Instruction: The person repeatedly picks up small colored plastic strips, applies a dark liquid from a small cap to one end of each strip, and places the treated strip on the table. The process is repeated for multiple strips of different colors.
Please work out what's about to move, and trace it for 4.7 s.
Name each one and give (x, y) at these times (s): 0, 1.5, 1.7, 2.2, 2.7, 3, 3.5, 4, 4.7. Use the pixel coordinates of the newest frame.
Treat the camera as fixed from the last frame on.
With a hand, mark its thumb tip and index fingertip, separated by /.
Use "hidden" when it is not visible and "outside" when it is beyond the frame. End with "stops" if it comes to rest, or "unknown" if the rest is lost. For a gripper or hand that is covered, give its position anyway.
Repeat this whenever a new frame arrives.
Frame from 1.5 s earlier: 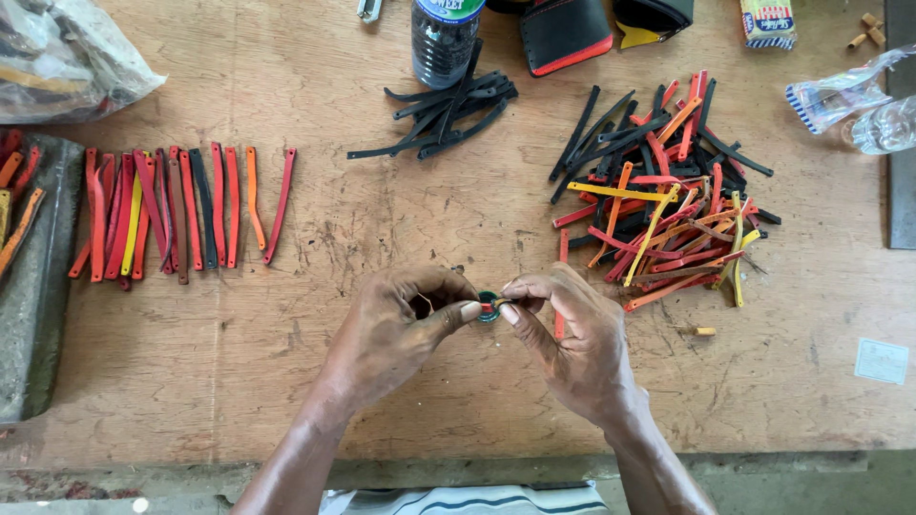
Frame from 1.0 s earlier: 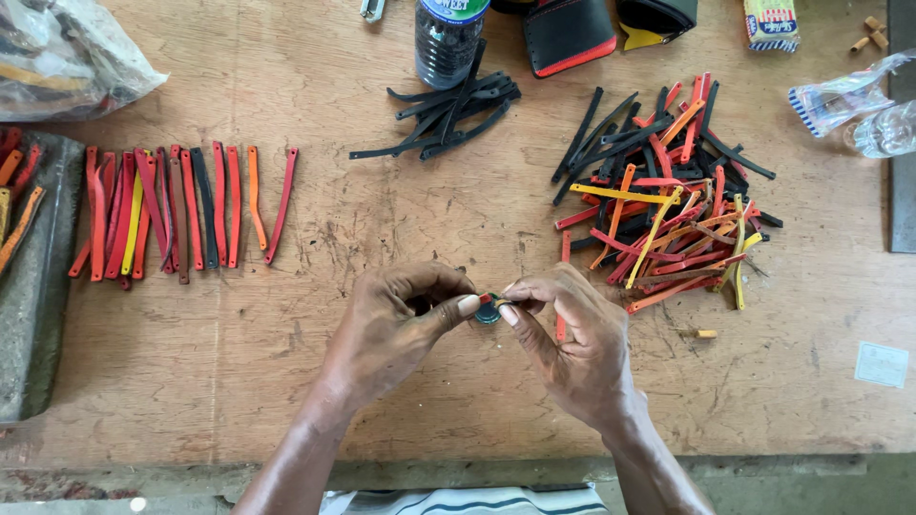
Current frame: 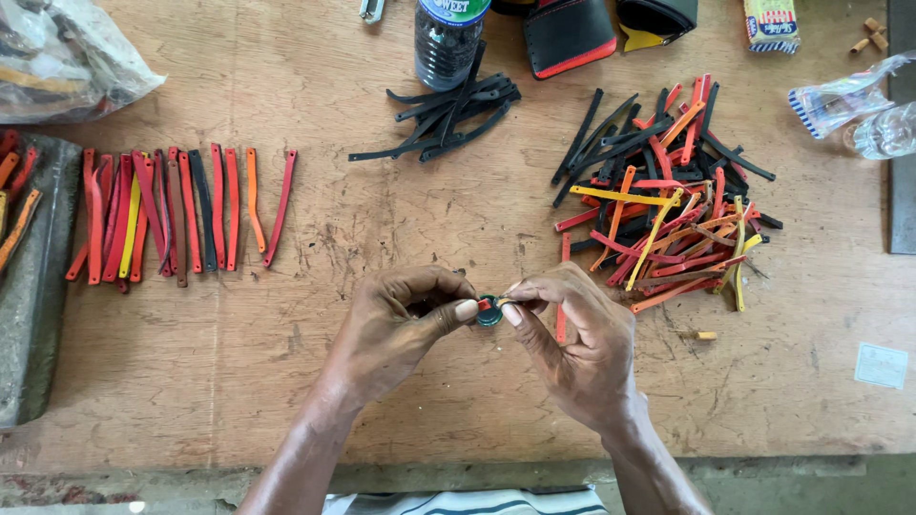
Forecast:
red strip: (479, 306) (453, 350) (454, 350) (458, 331) (458, 318) (453, 313) (453, 318) (451, 306) (451, 294)
small stained sponge applicator: (504, 300) (483, 297) (485, 280) (484, 276) (476, 258) (465, 280) (470, 258) (482, 273) (460, 291)
left hand: (475, 310)/(480, 300) (460, 294)/(467, 285) (459, 297)/(466, 285) (453, 294)/(446, 274) (449, 301)/(448, 274) (443, 293)/(440, 269) (446, 296)/(442, 271) (438, 295)/(441, 264) (439, 297)/(438, 253)
right hand: (503, 311)/(515, 292) (488, 306)/(501, 288) (490, 292)/(508, 274) (493, 288)/(503, 270) (482, 270)/(493, 251) (469, 294)/(483, 279) (482, 270)/(489, 257) (482, 287)/(493, 272) (466, 305)/(476, 288)

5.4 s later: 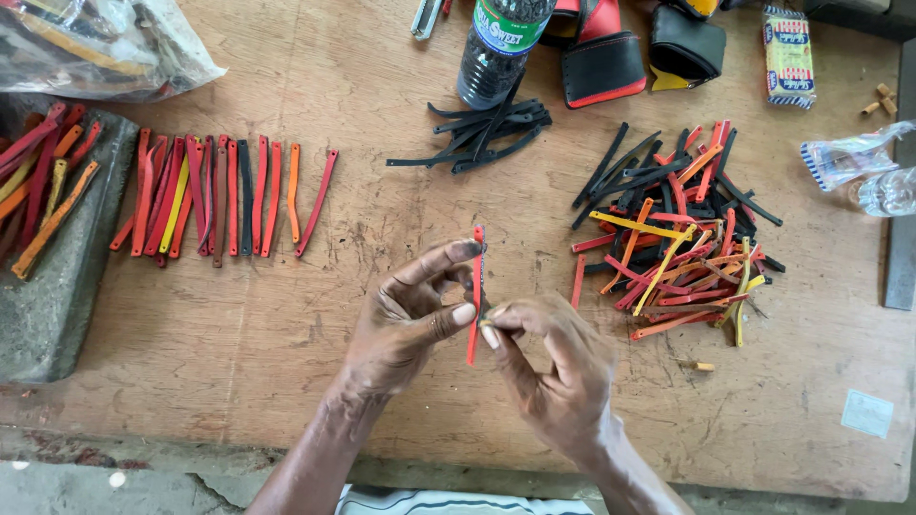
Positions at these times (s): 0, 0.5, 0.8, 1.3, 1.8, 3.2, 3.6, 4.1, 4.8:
red strip: (477, 296) (474, 287) (473, 287) (473, 287) (468, 279) (459, 264) (455, 264) (455, 261) (402, 257)
small stained sponge applicator: (485, 322) (485, 314) (500, 289) (490, 289) (489, 305) (476, 324) (475, 338) (488, 319) (527, 314)
left hand: (467, 317)/(467, 251) (467, 323)/(467, 244) (465, 325)/(467, 246) (468, 331)/(468, 248) (466, 325)/(465, 236) (463, 326)/(452, 215) (462, 325)/(448, 214) (466, 325)/(446, 217) (379, 282)/(390, 251)
right hand: (490, 332)/(506, 319) (487, 322)/(499, 309) (509, 303)/(523, 284) (499, 301)/(512, 284) (488, 327)/(501, 313) (482, 332)/(496, 319) (478, 341)/(491, 331) (495, 330)/(510, 321) (535, 322)/(549, 312)

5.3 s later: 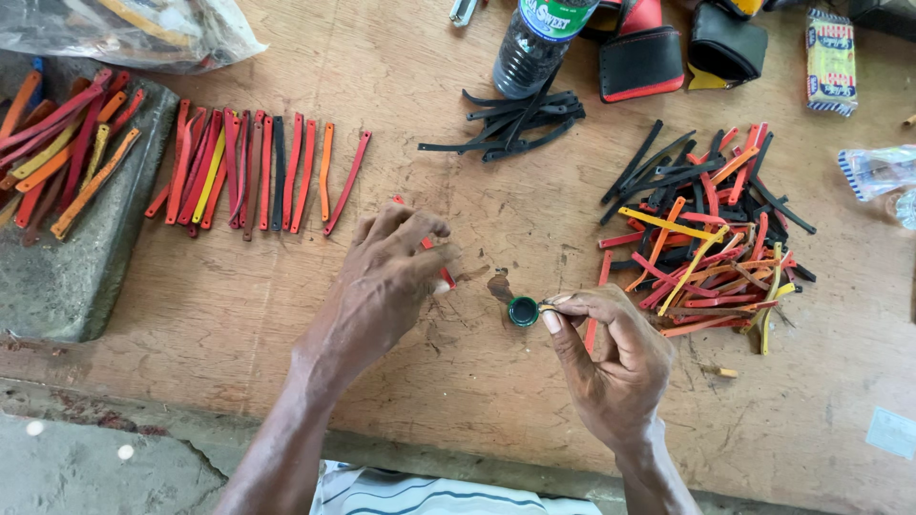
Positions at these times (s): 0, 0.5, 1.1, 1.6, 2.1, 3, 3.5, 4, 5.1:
red strip: (428, 246) (427, 289) (434, 314) (486, 309) (446, 338) (479, 344) (480, 337) (469, 333) (485, 338)
small stained sponge applicator: (545, 306) (533, 303) (501, 297) (502, 299) (509, 299) (511, 287) (540, 286) (524, 309) (524, 274)
left hand: (438, 276)/(457, 259) (460, 302)/(470, 288) (482, 318)/(474, 270) (481, 310)/(472, 267) (487, 314)/(469, 269) (480, 304)/(467, 265) (479, 298)/(462, 268) (467, 303)/(467, 281) (479, 310)/(487, 281)
right hand: (551, 316)/(565, 307) (542, 314)/(553, 302) (508, 307)/(515, 287) (507, 310)/(517, 291) (521, 308)/(528, 295) (519, 297)/(532, 281) (543, 299)/(556, 287) (530, 319)/(532, 298) (533, 291)/(546, 272)

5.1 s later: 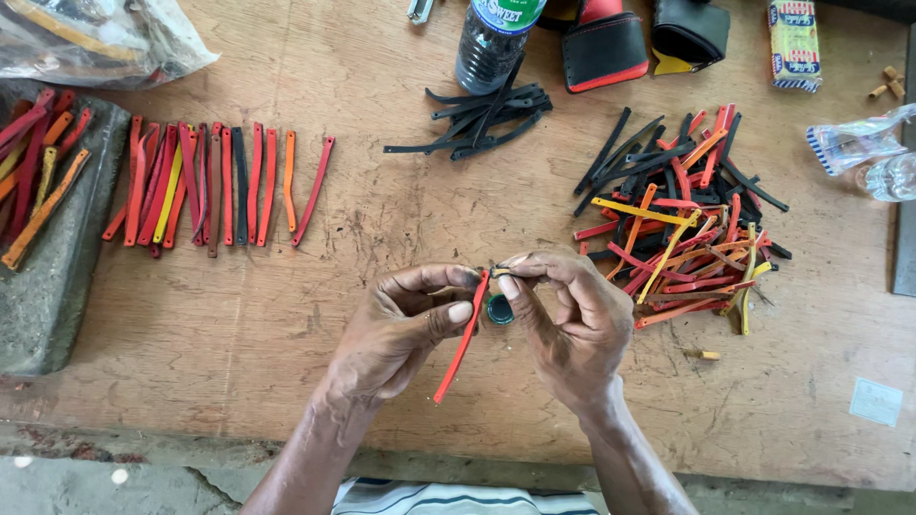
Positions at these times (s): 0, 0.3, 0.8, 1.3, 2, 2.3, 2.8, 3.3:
red strip: (465, 338) (462, 335) (466, 331) (467, 334) (460, 319) (465, 317) (464, 305) (471, 304)
small stained sponge applicator: (499, 270) (498, 279) (483, 288) (493, 268) (493, 285) (484, 275) (473, 306) (480, 286)
left hand: (458, 309)/(465, 280) (455, 305)/(462, 276) (455, 301)/(458, 272) (459, 302)/(452, 275) (447, 291)/(452, 267) (456, 309)/(457, 266) (455, 307)/(453, 254) (461, 323)/(461, 249)
right hand: (509, 287)/(521, 267) (508, 291)/(520, 275) (489, 298)/(503, 284) (503, 282)/(515, 266) (500, 299)/(508, 280) (492, 292)/(502, 270) (479, 318)/(495, 307) (487, 300)/(498, 281)

